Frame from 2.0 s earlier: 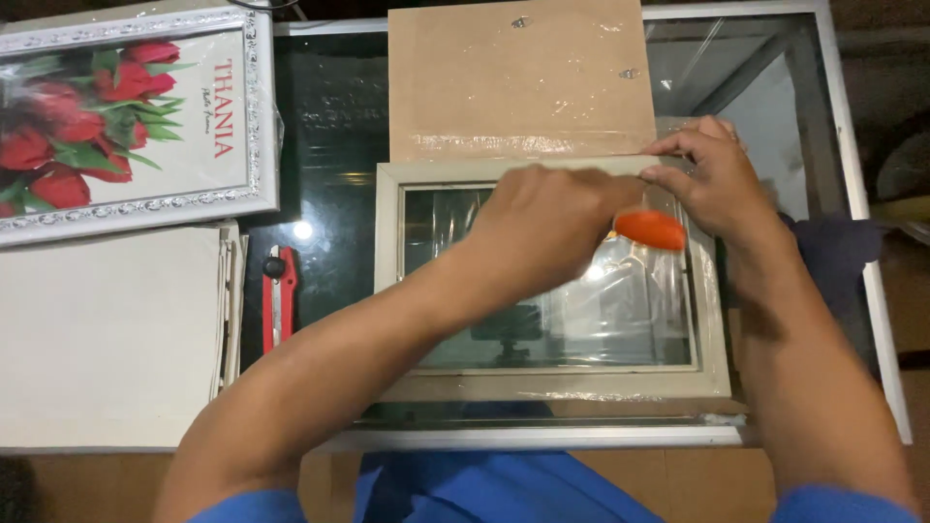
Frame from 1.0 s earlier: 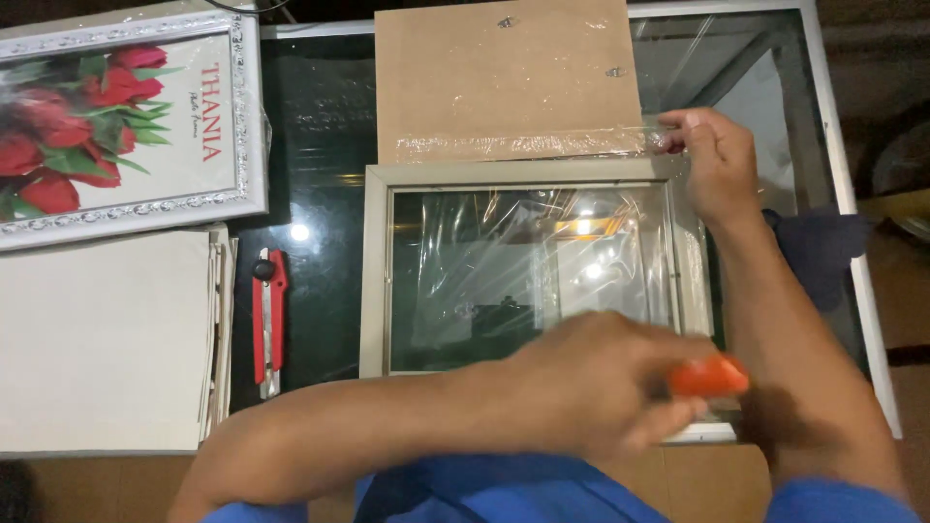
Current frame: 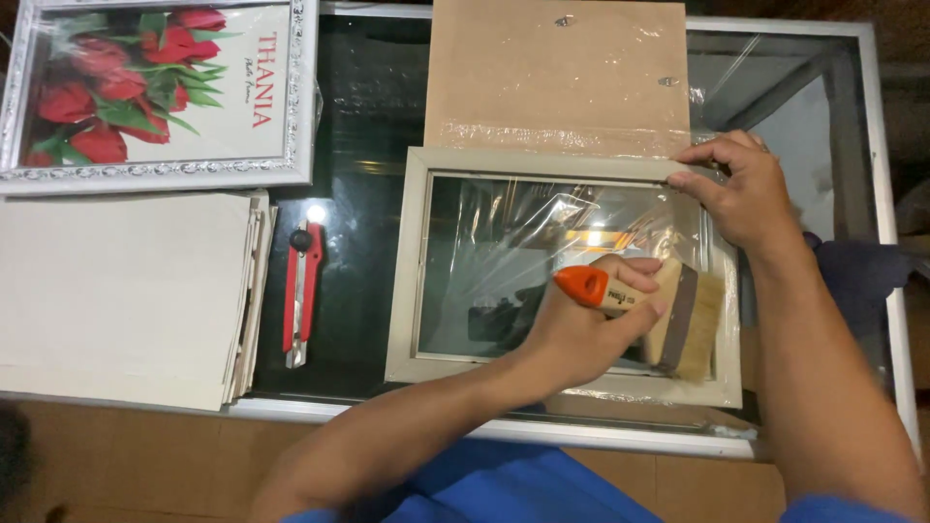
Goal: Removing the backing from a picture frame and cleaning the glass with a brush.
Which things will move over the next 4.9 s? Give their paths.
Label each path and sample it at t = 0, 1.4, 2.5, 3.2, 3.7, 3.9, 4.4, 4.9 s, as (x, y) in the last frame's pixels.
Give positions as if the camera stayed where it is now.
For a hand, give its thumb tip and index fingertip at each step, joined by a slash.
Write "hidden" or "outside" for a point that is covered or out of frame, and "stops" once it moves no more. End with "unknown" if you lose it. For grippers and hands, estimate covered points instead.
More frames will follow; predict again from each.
wide wooden paintbrush with orange handle tip: (642, 305) (592, 197) (447, 116) (594, 301) (661, 304) (710, 94) (763, 121) (827, 112)
left hand: (653, 311)/(647, 297) (614, 200)/(610, 191) (443, 151)/(459, 139) (574, 333)/(583, 334) (663, 333)/(655, 324) (680, 100)/(719, 84) (755, 138)/(780, 102) (534, 93)/(540, 75)
right hand: (675, 185)/(683, 161) (752, 134)/(711, 129) (696, 165)/(685, 164) (709, 156)/(689, 165) (742, 142)/(699, 160) (754, 139)/(703, 154) (849, 140)/(777, 146) (777, 182)/(821, 158)

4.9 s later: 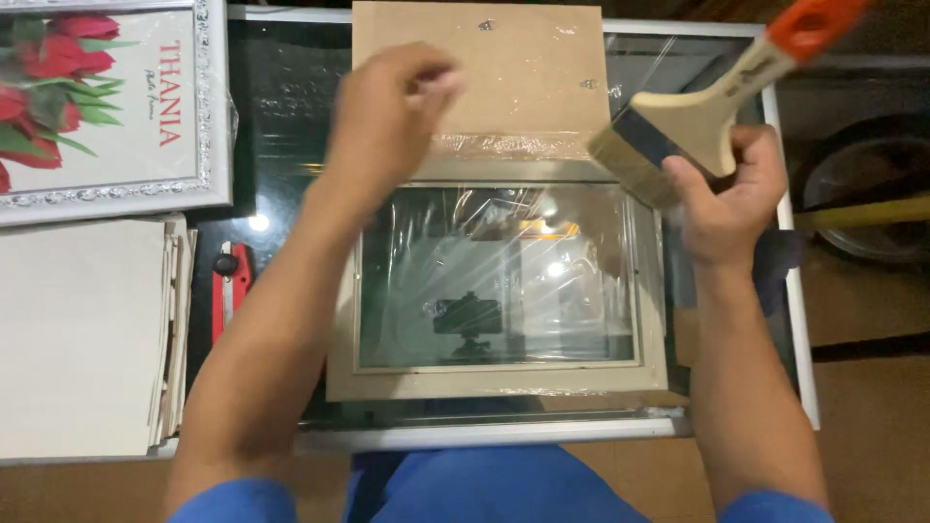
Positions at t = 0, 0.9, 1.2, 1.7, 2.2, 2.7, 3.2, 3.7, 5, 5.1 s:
wide wooden paintbrush with orange handle tip: (715, 102) (681, 184) (503, 220) (739, 255) (633, 312) (635, 252) (553, 168) (493, 133) (453, 192) (426, 196)
left hand: (449, 88)/(454, 69) (347, 166)/(338, 157) (349, 168)/(340, 165) (362, 178)/(336, 164) (356, 170)/(333, 161) (362, 171)/(335, 155) (358, 169)/(331, 152) (331, 155)/(327, 150) (335, 160)/(329, 154) (336, 162)/(328, 154)
right hand: (679, 167)/(713, 144) (641, 188)/(646, 160) (442, 224)/(436, 192) (709, 251)/(711, 215) (595, 318)/(587, 267) (637, 281)/(625, 265) (532, 207)/(531, 196) (473, 159)/(474, 121) (420, 188)/(418, 163) (383, 199)/(381, 172)

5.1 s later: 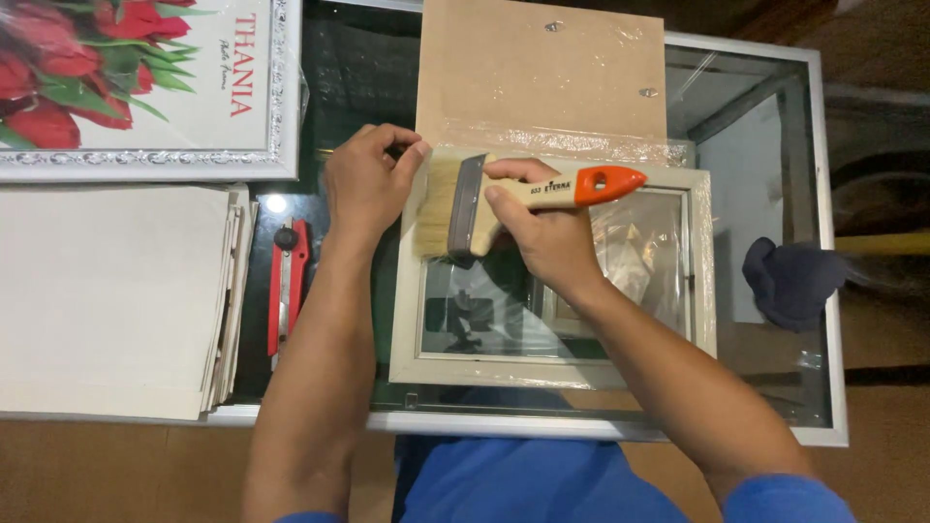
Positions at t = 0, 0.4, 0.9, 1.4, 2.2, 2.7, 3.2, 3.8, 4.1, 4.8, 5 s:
wide wooden paintbrush with orange handle tip: (523, 196) (725, 207) (514, 309) (793, 339) (646, 333) (529, 340) (487, 448) (582, 201) (809, 236) (843, 339) (810, 345)
left hand: (421, 156)/(415, 148) (419, 150)/(411, 149) (422, 153)/(415, 150) (423, 155)/(415, 149) (421, 156)/(413, 154) (404, 144)/(403, 136) (406, 142)/(402, 133) (423, 155)/(419, 145) stops
right hand: (482, 196)/(482, 170) (691, 216)/(678, 193) (484, 310)/(471, 284) (763, 351)/(752, 297) (634, 347)/(602, 322) (531, 370)/(511, 353) (499, 482)/(454, 461) (553, 210)/(554, 180) (797, 246)/(792, 214) (820, 343)/(812, 309) (782, 360)/(769, 310)

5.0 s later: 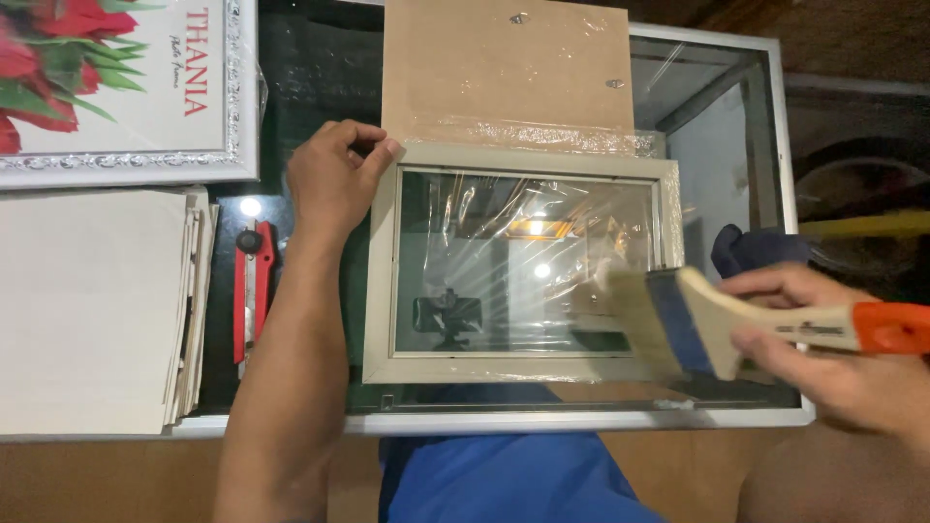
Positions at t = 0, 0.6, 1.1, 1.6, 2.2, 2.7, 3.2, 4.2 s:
wide wooden paintbrush with orange handle tip: (770, 325) (669, 272) (565, 273) (514, 283) (436, 347) (464, 257) (503, 168) (303, 206)
left hand: (390, 149)/(379, 142) (400, 163)/(387, 140) (405, 167)/(388, 137) (377, 147)/(374, 126) (365, 139)/(370, 121) (352, 157)/(500, 167) (522, 176)/(501, 162) (326, 205)/(308, 197)
right hand: (744, 341)/(731, 293) (648, 288)/(626, 270) (559, 295)/(536, 262) (514, 275)/(484, 249) (437, 333)/(405, 324) (474, 281)/(498, 247) (732, 123)/(678, 107) (654, 149)/(627, 163)

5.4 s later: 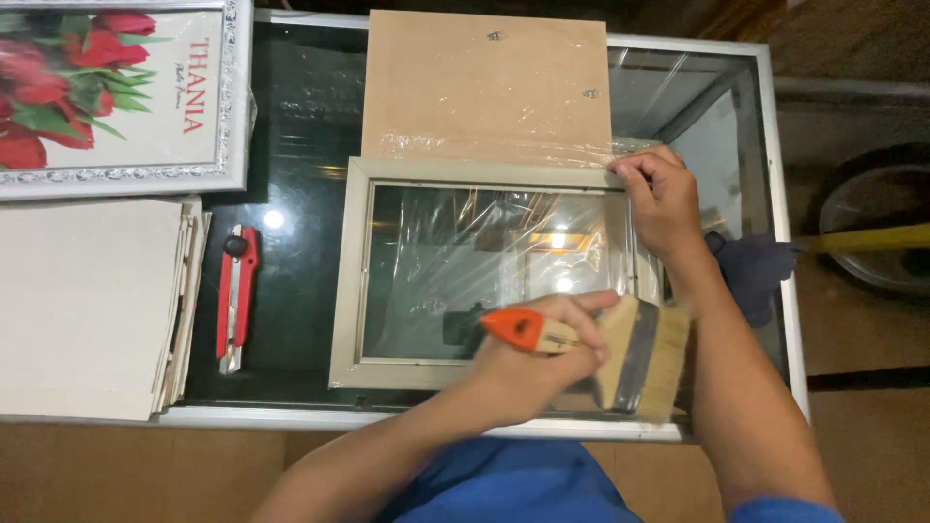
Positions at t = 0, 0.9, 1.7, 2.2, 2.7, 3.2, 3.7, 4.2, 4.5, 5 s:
wide wooden paintbrush with orange handle tip: (589, 343) (373, 138) (529, 189) (584, 152) (665, 136) (625, 113) (358, 177) (421, 201) (411, 150) (501, 290)
left hand: (596, 362)/(590, 355) (392, 152)/(387, 136) (547, 223)/(543, 201) (593, 169)/(593, 151) (677, 138)/(647, 152) (646, 112)/(639, 88) (371, 180)/(364, 159) (457, 224)/(438, 179) (346, 166)/(353, 156) (361, 161)/(360, 161)
right hand: (622, 171)/(613, 169) (616, 178)/(613, 170) (618, 164)/(606, 166) (647, 155)/(612, 168) (712, 142)/(670, 115) (735, 145)/(670, 114) (633, 164)/(636, 120) (445, 256)/(418, 193) (412, 170)/(414, 154) (436, 305)/(426, 247)

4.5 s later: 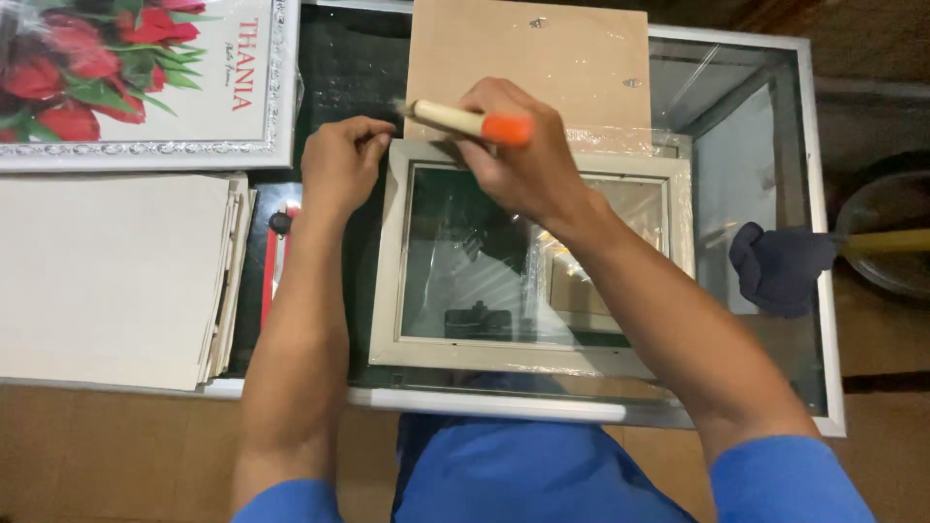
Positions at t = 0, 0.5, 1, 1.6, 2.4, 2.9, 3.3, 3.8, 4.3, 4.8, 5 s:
wide wooden paintbrush with orange handle tip: (458, 122) (545, 261) (749, 182) (672, 236) (866, 305) (703, 393) (604, 232) (544, 222) (451, 172) (534, 322) (485, 358)
left hand: (380, 143)/(387, 133) (396, 138)/(395, 138) (406, 144)/(395, 146) (405, 140)/(393, 147) (412, 143)/(398, 150) (403, 138)/(393, 145) (410, 144)/(396, 146) (410, 145)/(400, 150) (372, 133)/(377, 105) (419, 147)/(407, 143) (423, 146)/(410, 143)
right hand: (456, 143)/(461, 125) (480, 273)/(473, 217) (718, 181)/(718, 150) (643, 242)/(632, 210) (830, 295)/(837, 258) (681, 403)/(641, 376) (590, 245)/(585, 218) (525, 223)/(508, 205) (443, 180)/(415, 155) (516, 332)/(491, 309) (468, 364)/(453, 343)

